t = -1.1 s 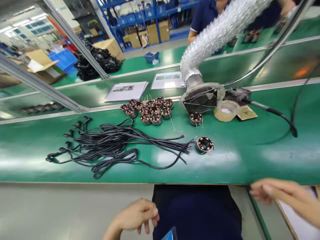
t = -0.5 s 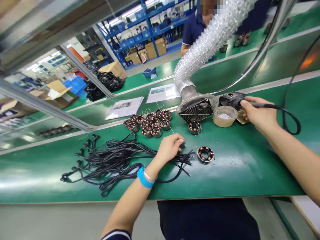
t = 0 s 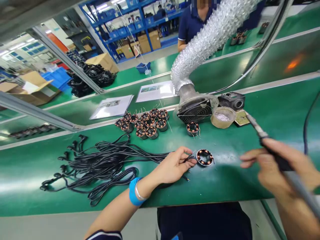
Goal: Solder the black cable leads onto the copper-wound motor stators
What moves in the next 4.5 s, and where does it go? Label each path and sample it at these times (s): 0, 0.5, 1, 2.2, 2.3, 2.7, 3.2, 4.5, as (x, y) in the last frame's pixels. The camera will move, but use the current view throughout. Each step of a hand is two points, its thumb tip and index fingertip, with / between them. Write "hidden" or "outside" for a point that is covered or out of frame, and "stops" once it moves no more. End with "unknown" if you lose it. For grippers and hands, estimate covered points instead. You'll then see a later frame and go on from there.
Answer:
soldering iron: (233, 128) (201, 162) (212, 166) (225, 167) (226, 168) (222, 162) (236, 170) (258, 183)
left hand: (191, 167)/(192, 156) (178, 165)/(186, 148) (194, 161)/(193, 166) (195, 162)/(192, 169) (196, 162)/(192, 169) (196, 161)/(194, 166) (195, 162)/(194, 168) (199, 162)/(196, 169)

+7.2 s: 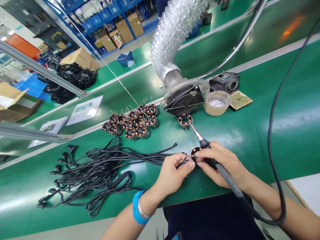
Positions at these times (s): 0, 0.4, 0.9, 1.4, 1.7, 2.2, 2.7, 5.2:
soldering iron: (217, 165) (225, 174) (217, 165) (211, 165) (213, 164) (218, 172) (245, 146) hidden
copper-wound motor stator: (197, 155) (204, 162) (206, 164) (202, 163) (204, 164) (210, 173) (215, 184) (215, 184)
black power cable: (114, 186) (114, 186) (113, 186) (113, 186) (113, 186) (113, 186) (108, 191) (108, 191)
left hand: (198, 162)/(191, 167) (196, 164)/(190, 168) (194, 161)/(195, 166) (191, 164)/(194, 170) (191, 165)/(195, 171) (192, 192)/(204, 182) (187, 135)/(187, 124) (208, 167)/(204, 165)
right hand: (201, 160)/(196, 155) (208, 169)/(202, 164) (204, 167)/(196, 154) (200, 162)/(191, 156) (202, 166)/(190, 153) (205, 165)/(198, 162) (220, 150)/(223, 137) unknown

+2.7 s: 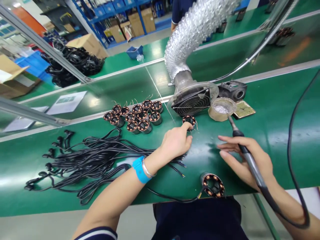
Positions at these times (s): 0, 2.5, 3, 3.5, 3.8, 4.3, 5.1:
soldering iron: (246, 153) hidden hidden hidden (227, 160) (235, 153) (217, 161)
copper-wound motor stator: (189, 123) hidden hidden (204, 149) (204, 149) (204, 149) (203, 154)
black power cable: hidden hidden (132, 155) (125, 169) (139, 155) (145, 158) (141, 156)
left hand: (189, 135)/(190, 125) (206, 169)/(202, 167) (156, 155)/(157, 156) (178, 170)/(173, 173) (183, 153)/(189, 158) (209, 151)/(207, 160) (195, 149)/(191, 157)

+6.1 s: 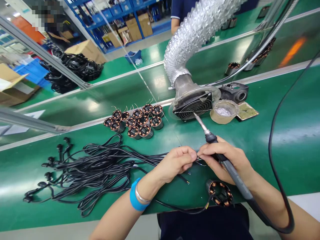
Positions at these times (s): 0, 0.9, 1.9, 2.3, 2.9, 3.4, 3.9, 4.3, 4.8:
soldering iron: (222, 158) (213, 151) (252, 158) (249, 158) (242, 173) (249, 174) (234, 161) (215, 160) (216, 161)
left hand: (200, 153)/(193, 159) (193, 147)/(188, 152) (193, 149)/(189, 153) (192, 148)/(189, 153) (193, 149)/(190, 154) (194, 148)/(190, 154) (195, 148)/(191, 154) (194, 154)/(192, 158) (197, 154)/(194, 159)
right hand: (203, 153)/(201, 152) (202, 146)/(195, 143) (230, 153)/(225, 147) (225, 153)/(221, 149) (222, 165)/(214, 159) (227, 165)/(219, 157) (214, 153)/(208, 143) (200, 153)/(193, 152) (200, 155)/(198, 153)

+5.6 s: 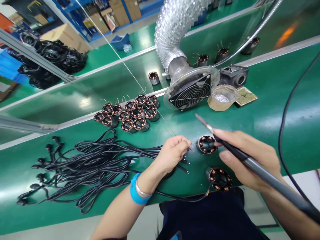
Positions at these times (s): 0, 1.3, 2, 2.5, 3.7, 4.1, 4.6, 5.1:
soldering iron: (242, 156) (262, 179) (257, 165) (221, 156) (223, 156) (257, 169) (271, 176) (265, 189)
left hand: (191, 143)/(188, 148) (192, 144)/(189, 149) (192, 141)/(190, 149) (194, 147)/(191, 154) (194, 147)/(193, 156) stops
right hand: (220, 149)/(214, 135) (236, 165)/(225, 157) (229, 154)/(228, 138) (204, 148)/(197, 147) (205, 150)/(201, 146) (229, 158)/(223, 144) (239, 164)/(235, 158) (239, 175)/(231, 166)

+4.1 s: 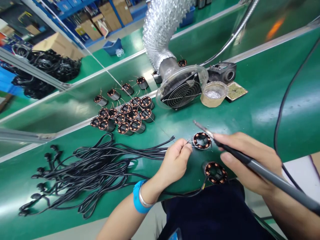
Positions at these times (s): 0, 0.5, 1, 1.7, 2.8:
soldering iron: (245, 159) (258, 165) (252, 178) (267, 170) (215, 147)
right hand: (221, 151)/(213, 138) (230, 157)/(225, 150) (230, 166)/(221, 159) (236, 159)/(230, 150) (200, 143)/(196, 141)

